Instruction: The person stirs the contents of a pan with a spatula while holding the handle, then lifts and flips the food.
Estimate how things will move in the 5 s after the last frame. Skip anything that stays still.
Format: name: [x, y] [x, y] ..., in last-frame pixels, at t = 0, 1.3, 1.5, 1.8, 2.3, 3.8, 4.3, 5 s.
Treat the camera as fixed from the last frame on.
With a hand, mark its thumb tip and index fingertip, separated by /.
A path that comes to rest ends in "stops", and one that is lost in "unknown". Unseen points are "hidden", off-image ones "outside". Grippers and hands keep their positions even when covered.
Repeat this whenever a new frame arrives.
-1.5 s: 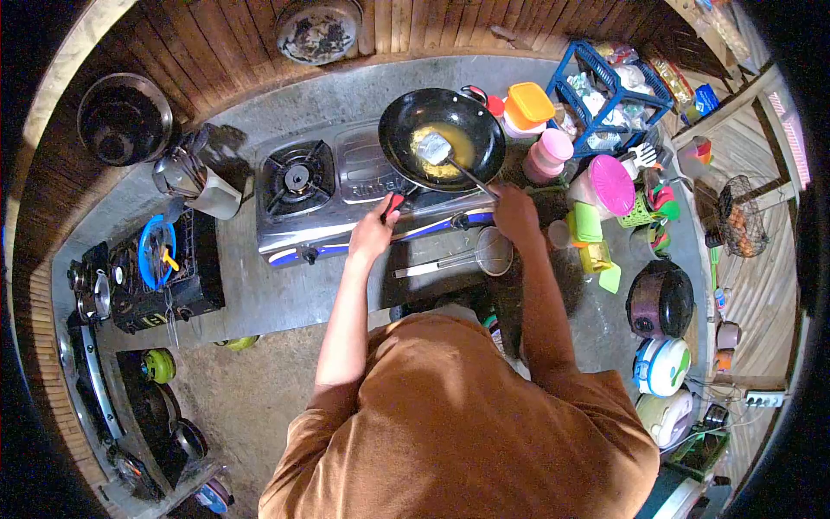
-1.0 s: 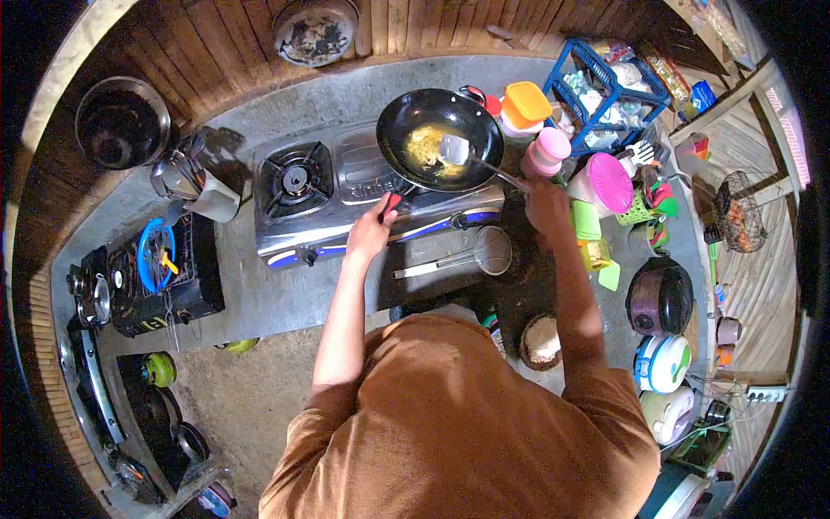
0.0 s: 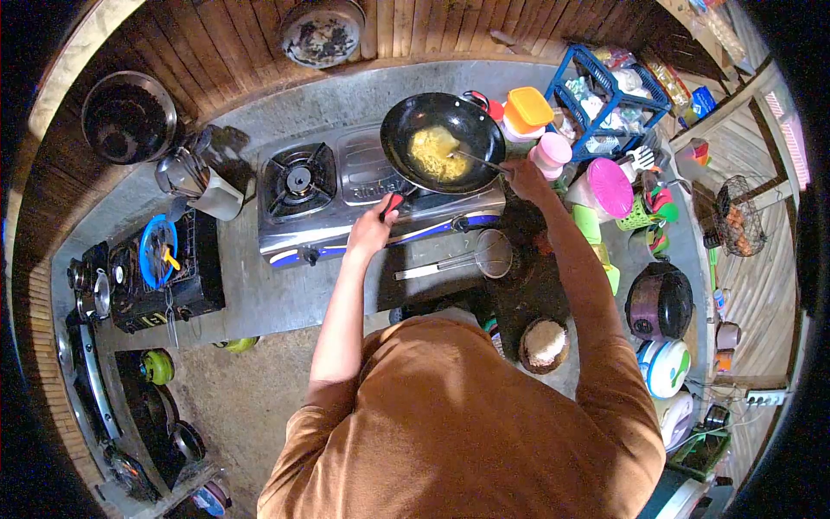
long-handled metal spatula: [467, 154] [492, 130] [476, 144] [455, 162] [498, 147] [468, 152] [482, 174] [496, 142]
right hand: [509, 173]/[505, 167] [526, 161]/[523, 151] [515, 167]/[508, 157] [507, 179]/[499, 169] [536, 166]/[534, 161] [508, 196]/[506, 182] [517, 202]/[516, 192] [526, 170]/[522, 162]

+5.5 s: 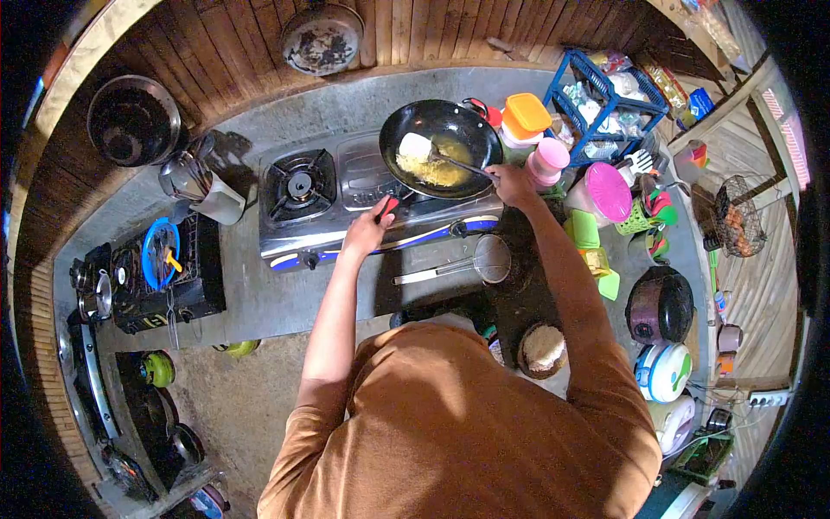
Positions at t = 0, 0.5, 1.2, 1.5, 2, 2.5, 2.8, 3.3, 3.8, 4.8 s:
long-handled metal spatula: [449, 160] [498, 184] [452, 151] [476, 140] [452, 171] [493, 146] [466, 167] [494, 145] [462, 179] [459, 156]
right hand: [496, 180]/[487, 170] [556, 202]/[546, 190] [478, 173]/[476, 166] [493, 155]/[488, 144] [496, 194]/[487, 182] [519, 171]/[518, 165] [506, 184]/[504, 179] [528, 173]/[532, 164] [503, 196]/[500, 192] [503, 179]/[499, 171]

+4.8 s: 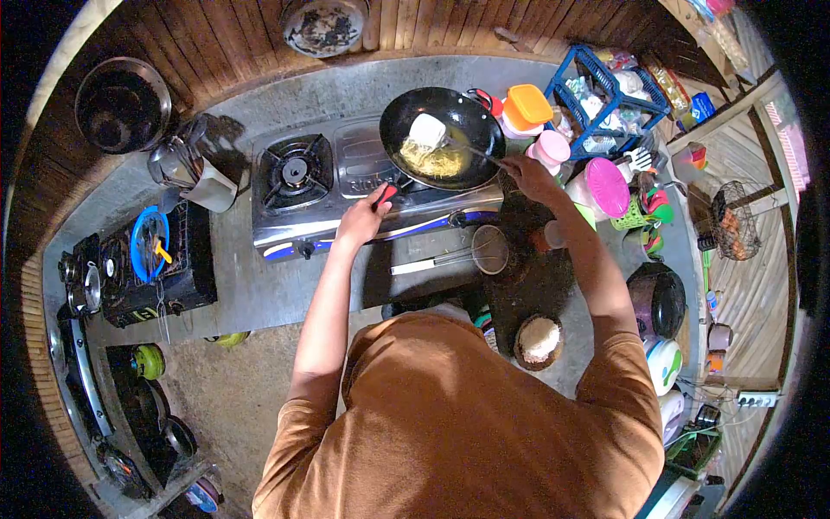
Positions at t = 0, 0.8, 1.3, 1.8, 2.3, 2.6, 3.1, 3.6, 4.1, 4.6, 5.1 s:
long-handled metal spatula: [462, 145] [467, 167] [488, 134] [460, 153] [494, 151] [464, 167] [493, 133] [458, 148] [495, 127] [481, 164] [460, 162]
left hand: [391, 205]/[383, 184] [390, 205]/[384, 183] [389, 204]/[383, 183] [390, 204]/[383, 183] [388, 203]/[383, 183] [387, 202]/[382, 183] [387, 202]/[378, 192] [386, 202]/[368, 203] [394, 202]/[371, 203] [391, 204]/[373, 205] [396, 208]/[376, 207]
right hand: [507, 171]/[502, 162] [515, 188]/[508, 176] [524, 161]/[520, 151] [511, 177]/[503, 166] [533, 177]/[532, 168] [516, 188]/[510, 178] [526, 161]/[523, 150] [508, 162]/[497, 152] [542, 153]/[534, 141] [526, 174]/[517, 168] [505, 192]/[495, 180]

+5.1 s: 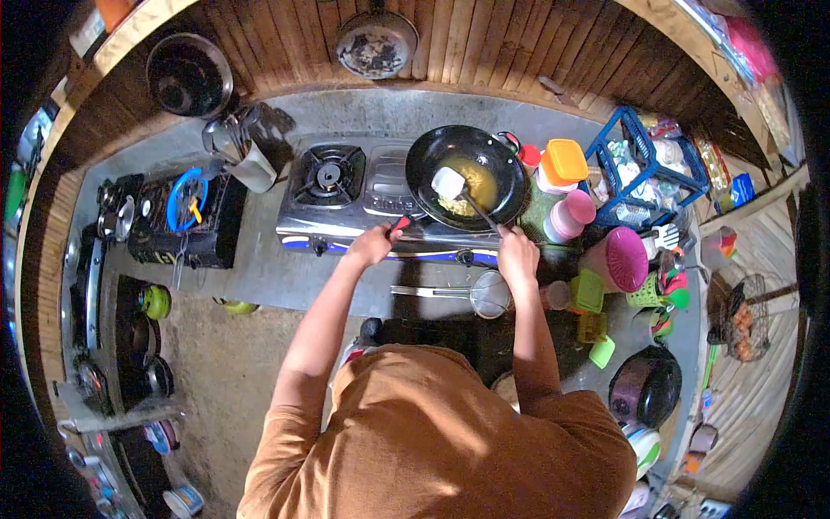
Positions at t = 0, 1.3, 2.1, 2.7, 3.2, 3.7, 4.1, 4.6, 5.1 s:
long-handled metal spatula: [471, 202] [513, 195] [512, 184] [479, 198] [511, 201] [497, 187] [491, 186] [509, 184] [475, 206]
right hand: [506, 240]/[501, 227] [531, 234]/[531, 222] [535, 226]/[533, 213] [518, 229]/[513, 217] [547, 231]/[544, 218] [531, 223]/[526, 206] [524, 217]/[519, 204] [538, 220]/[535, 203] [504, 237]/[501, 229]

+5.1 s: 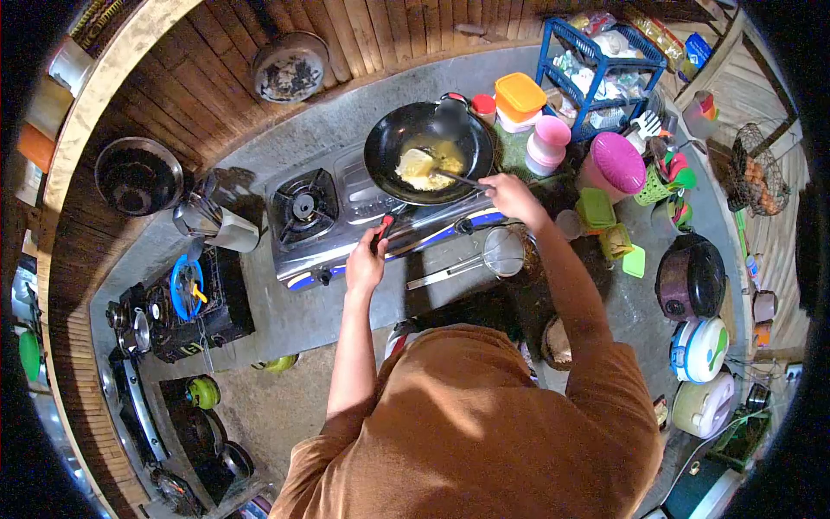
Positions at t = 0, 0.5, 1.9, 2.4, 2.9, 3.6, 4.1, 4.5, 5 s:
long-handled metal spatula: [447, 174] [481, 143] [462, 148] [461, 165] [476, 136] [462, 140] [473, 169] [460, 145] [461, 160]
right hand: [488, 191]/[482, 185] [513, 171]/[511, 165] [509, 166]/[498, 157] [506, 180]/[496, 171] [517, 161]/[505, 148] [514, 159]/[503, 148] [523, 178]/[519, 173] [507, 169]/[505, 161] [501, 175]/[497, 171]

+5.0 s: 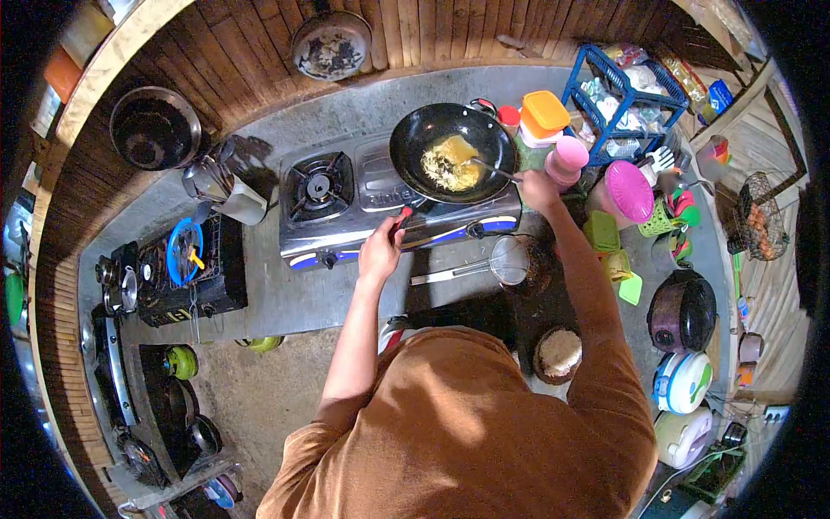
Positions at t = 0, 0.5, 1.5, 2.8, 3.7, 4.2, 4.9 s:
long-handled metal spatula: [485, 165] [503, 151] [496, 147] [473, 170] [477, 157] [487, 191] [502, 138]
right hand: [521, 185]/[517, 181] [538, 174]/[539, 171] [529, 171]/[527, 171] [521, 188]/[513, 179] [530, 170]/[520, 163] [544, 214]/[531, 205] [526, 169]/[531, 167]

